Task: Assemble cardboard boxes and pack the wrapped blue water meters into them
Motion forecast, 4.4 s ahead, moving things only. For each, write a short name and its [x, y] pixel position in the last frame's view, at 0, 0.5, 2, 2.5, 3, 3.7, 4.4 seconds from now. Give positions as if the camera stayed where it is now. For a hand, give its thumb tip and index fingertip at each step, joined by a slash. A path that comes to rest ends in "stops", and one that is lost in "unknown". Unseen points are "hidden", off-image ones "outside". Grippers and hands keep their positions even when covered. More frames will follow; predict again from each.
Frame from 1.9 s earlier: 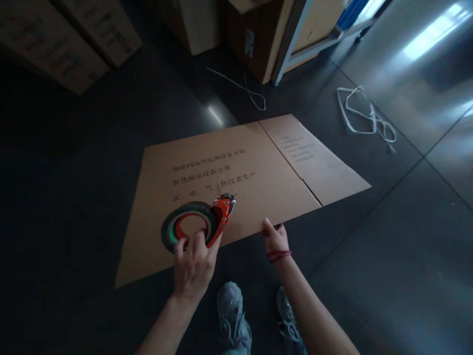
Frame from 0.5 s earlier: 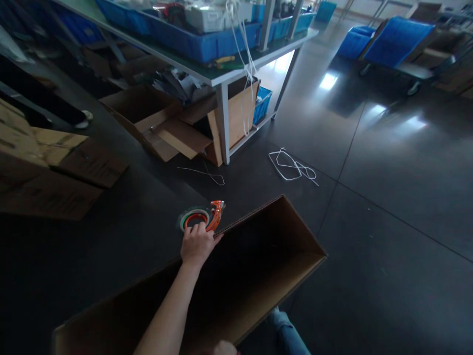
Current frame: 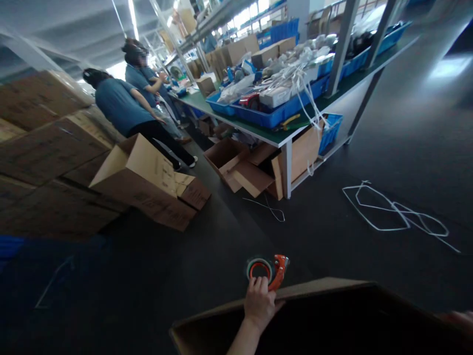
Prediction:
large printed cardboard carton: [318, 320] outside outside outside outside outside outside
orange tape dispenser: [268, 271] [276, 282] [233, 264] [290, 338] outside outside outside
left hand: [283, 305]/[275, 299] [279, 311]/[279, 303] [255, 317]/[248, 289] outside outside outside outside

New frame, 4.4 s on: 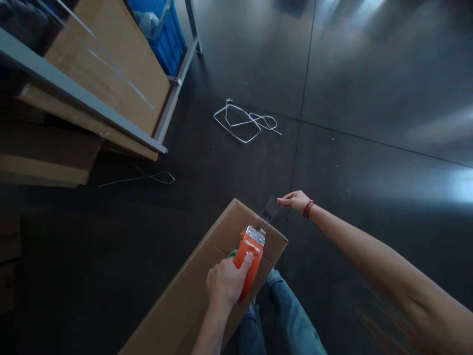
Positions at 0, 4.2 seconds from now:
large printed cardboard carton: [207, 286] [233, 273]
orange tape dispenser: [248, 258] outside
left hand: [249, 254]/[242, 270] outside
right hand: [276, 201]/[279, 204] [249, 225]/[253, 209]

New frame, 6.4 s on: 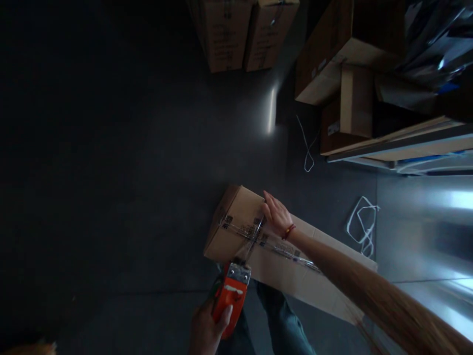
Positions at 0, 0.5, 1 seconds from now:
large printed cardboard carton: [285, 254] [287, 262] [290, 262]
orange tape dispenser: [231, 294] [210, 323] hidden
left hand: [226, 310]/[226, 307] [212, 318]/[210, 323] unknown

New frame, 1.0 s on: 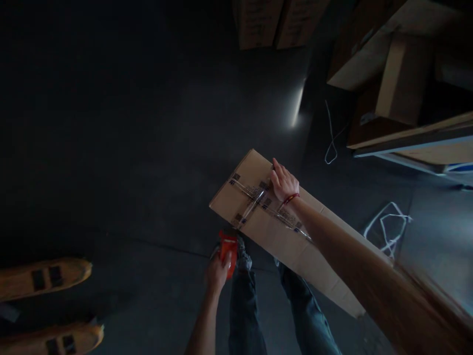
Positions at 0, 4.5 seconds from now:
large printed cardboard carton: [288, 227] [340, 267]
right hand: [271, 174]/[273, 161] [375, 306]/[345, 288]

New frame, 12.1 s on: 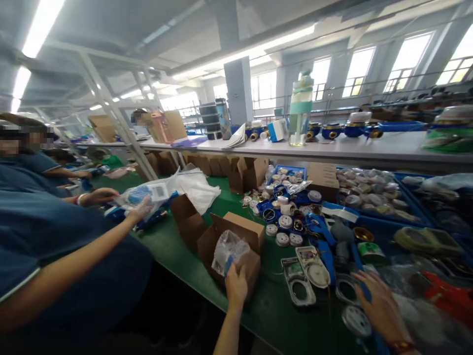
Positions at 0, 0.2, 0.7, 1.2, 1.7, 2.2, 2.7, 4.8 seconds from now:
small brown cardboard box: [231, 256] [243, 274] [237, 289] [240, 302] [238, 293] [238, 282] [238, 282] hidden
bubble-wrapped blue water meter: [230, 252] [237, 276] [237, 282] [238, 280] [237, 284] hidden hidden hidden
small brown cardboard box: [188, 221] [188, 221] [188, 221] [188, 221] [188, 221] [188, 221] [188, 221] [245, 244]
bubble-wrapped blue water meter: [144, 196] [144, 196] [144, 196] [144, 196] [144, 196] [144, 196] [144, 196] [205, 190]
left hand: [245, 264]/[243, 260] [248, 306]/[251, 313] [213, 281]/[225, 274] [256, 314]/[257, 313] [212, 310]/[227, 298] [228, 275]/[233, 262] [229, 272]/[234, 258] [189, 220]/[192, 230]
right hand: [360, 287]/[356, 276] [306, 271]/[304, 264] [266, 274]/[275, 283] [252, 302]/[261, 293] [276, 311]/[256, 302] [254, 275]/[250, 258] [253, 278]/[251, 257] unknown

